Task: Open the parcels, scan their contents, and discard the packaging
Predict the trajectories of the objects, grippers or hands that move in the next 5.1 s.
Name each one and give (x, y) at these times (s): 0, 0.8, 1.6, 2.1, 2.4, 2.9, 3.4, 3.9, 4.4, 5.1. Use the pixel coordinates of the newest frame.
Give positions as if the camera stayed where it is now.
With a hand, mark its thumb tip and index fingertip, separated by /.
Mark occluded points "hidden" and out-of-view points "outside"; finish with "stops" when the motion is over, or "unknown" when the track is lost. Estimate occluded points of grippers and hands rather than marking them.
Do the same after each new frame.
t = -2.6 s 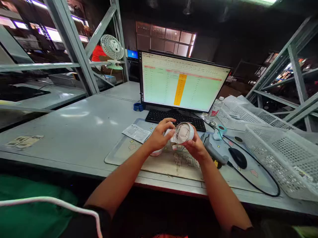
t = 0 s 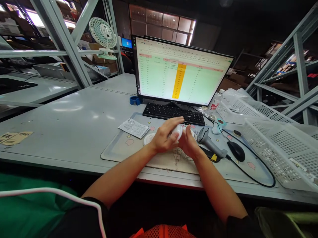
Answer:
round white jar: (177, 132) (178, 135) (176, 131) (175, 136) (176, 133) (167, 132) (178, 130) (183, 130) (176, 135) (167, 134)
left hand: (179, 135)/(187, 122) (178, 135)/(186, 122) (174, 140)/(180, 118) (178, 143)/(185, 129) (174, 135)/(181, 126) (165, 113)/(170, 121) (175, 136)/(172, 132) (168, 126)/(171, 125) (174, 139)/(176, 135) (164, 116)/(173, 120)

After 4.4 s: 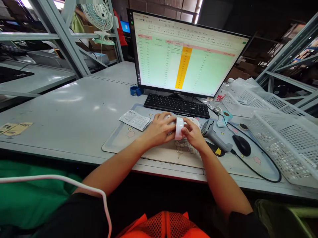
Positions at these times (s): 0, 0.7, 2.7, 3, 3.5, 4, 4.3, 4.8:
round white jar: (179, 128) (169, 127) (182, 116) (196, 122) (195, 122) (179, 102) (156, 111) (154, 112)
round white jar: (194, 123) (194, 123) (194, 123) (194, 123) (194, 130) (180, 111) (157, 119) (154, 120)
left hand: (177, 132)/(178, 128) (165, 108)/(175, 112) (187, 122)/(183, 108) (199, 129)/(195, 114) (195, 133)/(195, 117) (180, 115)/(177, 100) (157, 121)/(157, 107) (167, 123)/(166, 107)
right hand: (180, 127)/(177, 119) (163, 140)/(169, 116) unknown

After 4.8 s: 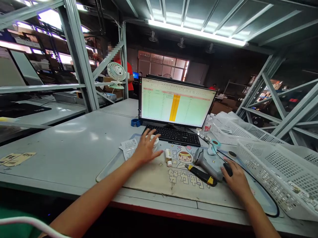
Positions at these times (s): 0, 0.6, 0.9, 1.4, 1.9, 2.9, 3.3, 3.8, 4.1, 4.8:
gray barcode scanner: (206, 165) (202, 162) (200, 161) (193, 163) (196, 157) (188, 168) (181, 174) (155, 165) (160, 160) (198, 158)
white printed sachet: (129, 149) (129, 149) (129, 149) (129, 149) (129, 149) (157, 183) (155, 185) (159, 185) (158, 186) (136, 169)
left hand: (162, 151)/(161, 137) (170, 155)/(172, 152) (169, 150)/(171, 148) (169, 148)/(166, 151) (168, 152)/(167, 153) (165, 214)/(165, 187) (146, 197)/(146, 181) (157, 199)/(153, 179) (155, 199)/(152, 178) (128, 173)/(131, 161)
right hand: (221, 167)/(222, 159) (206, 168)/(207, 158) (201, 166)/(205, 169) (195, 169)/(199, 172) (197, 163)/(200, 166) (192, 177)/(196, 179) (184, 182)/(192, 183) (156, 173)/(169, 171) (163, 166)/(172, 167) (218, 162)/(218, 157)

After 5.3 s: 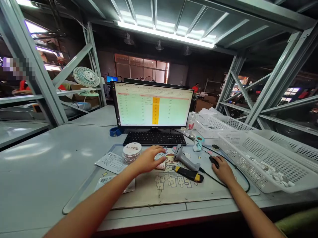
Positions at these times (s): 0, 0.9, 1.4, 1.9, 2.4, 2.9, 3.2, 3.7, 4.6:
left hand: (165, 157)/(166, 154) (176, 144)/(174, 137) (176, 144)/(181, 140) (177, 145)/(181, 140) (175, 145)/(179, 141) (177, 144)/(177, 139) (176, 146)/(177, 141) (147, 161)/(150, 158) (107, 166)/(106, 162)

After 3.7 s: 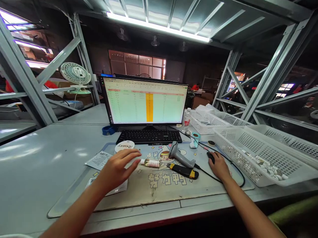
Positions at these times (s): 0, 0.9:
left hand: (138, 160)/(141, 156) (98, 166)/(97, 162)

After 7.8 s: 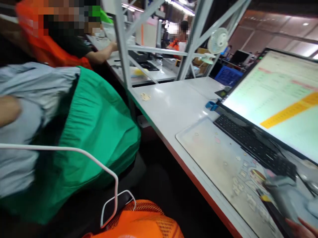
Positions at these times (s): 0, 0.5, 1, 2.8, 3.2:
gray barcode scanner: (284, 197) (284, 197) (284, 197) outside (291, 193)
small gray mailer with shipping label: hidden hidden (192, 111) (223, 151) (215, 152)
large gray mailer with red print: hidden hidden (156, 104) (163, 110) (163, 110)

